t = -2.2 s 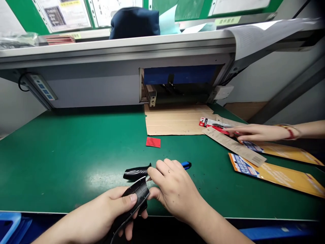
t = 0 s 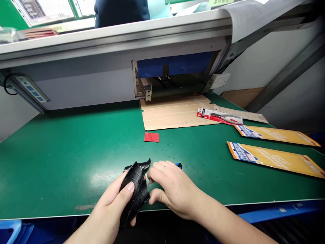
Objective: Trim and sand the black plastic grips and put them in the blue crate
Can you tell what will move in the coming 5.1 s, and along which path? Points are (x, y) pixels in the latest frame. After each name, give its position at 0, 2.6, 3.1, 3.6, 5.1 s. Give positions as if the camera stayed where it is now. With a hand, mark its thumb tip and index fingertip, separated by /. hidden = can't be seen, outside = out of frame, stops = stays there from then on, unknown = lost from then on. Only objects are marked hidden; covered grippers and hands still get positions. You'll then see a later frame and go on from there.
blue utility knife: (165, 173) (126, 158) (256, 225) (157, 180) (166, 174)
pair of black plastic grips: (134, 193) outside hidden hidden hidden
black plastic grip: hidden hidden (134, 172) (119, 188) (128, 163)
black plastic grip: (140, 166) (140, 166) (140, 166) (140, 166) (141, 157)
right hand: (147, 198)/(154, 183) outside (221, 219)/(231, 229) (132, 207)/(139, 184) (152, 184)/(157, 176)

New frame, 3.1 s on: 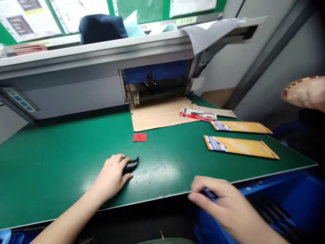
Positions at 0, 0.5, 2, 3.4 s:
blue utility knife: (211, 195) (136, 171) (146, 167) (144, 175)
black plastic grip: (122, 171) (104, 181) (114, 162) (112, 193)
black plastic grip: (130, 165) (130, 165) (129, 157) (122, 183)
left hand: (130, 172)/(131, 160) (106, 190)/(104, 172) (126, 164)/(127, 157) (111, 174)/(112, 169)
right hand: (187, 195)/(196, 203) (113, 194)/(123, 178) (134, 176)/(140, 170) (129, 182)/(139, 184)

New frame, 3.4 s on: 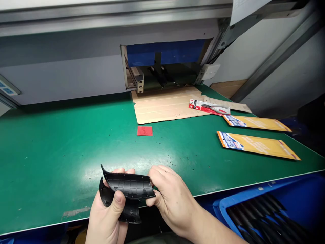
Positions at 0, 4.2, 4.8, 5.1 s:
blue utility knife: (165, 186) (159, 138) (167, 131) (167, 131)
red sanding pad: (145, 131) (145, 131) (146, 131) (136, 127)
black plastic sprue: hidden (136, 109) (98, 139) (103, 141)
right hand: (150, 202)/(154, 194) (151, 136)/(155, 138) (148, 135)/(145, 127) (136, 132)/(133, 125)

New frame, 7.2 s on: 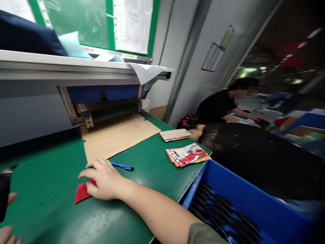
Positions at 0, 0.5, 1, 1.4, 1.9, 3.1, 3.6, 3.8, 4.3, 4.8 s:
red sanding pad: (85, 191) (87, 187) (87, 187) (87, 187) (87, 187) (87, 187) (87, 187) (87, 187) (87, 187) (80, 184)
right hand: (87, 187)/(81, 177) outside outside/(75, 242) outside/(50, 235) outside/(65, 237) unknown

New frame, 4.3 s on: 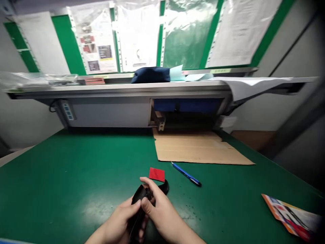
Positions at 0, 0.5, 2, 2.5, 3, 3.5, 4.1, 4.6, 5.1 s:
blue utility knife: (186, 174) (186, 174) (170, 194) (177, 204) (181, 204) (181, 206) (175, 213) (182, 207) (175, 218)
red sanding pad: (157, 175) (155, 169) (171, 180) stops
pair of black plastic grips: (139, 209) (141, 212) (137, 230) outside outside outside (144, 230) (144, 235) (147, 242)
left hand: (140, 198)/(147, 203) (140, 198)/(144, 188) (142, 212)/(147, 231) (149, 228)/outside (153, 226)/(161, 240) (155, 228)/outside (146, 218)/(150, 212) (145, 217)/(146, 214) (149, 228)/(155, 226)
right hand: (143, 194)/(142, 177) (156, 175)/(154, 166) (173, 195)/(162, 186) (157, 239)/(155, 210) (159, 230)/(160, 215) (158, 226)/(166, 227) (163, 229)/(168, 223) (154, 228)/(166, 222) (154, 240)/(168, 243)

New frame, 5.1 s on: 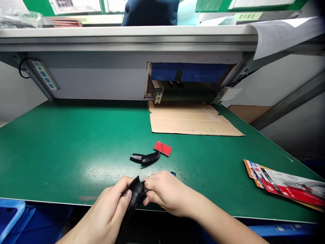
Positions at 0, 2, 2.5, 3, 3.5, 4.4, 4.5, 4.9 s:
blue utility knife: (162, 179) (180, 163) (180, 163) (180, 163) (181, 164) (176, 172) (174, 174) (171, 175)
pair of black plastic grips: (132, 200) outside outside hidden hidden hidden hidden hidden
black plastic grip: (137, 158) hidden hidden (144, 161) (131, 177) (135, 180) (136, 180) (134, 171)

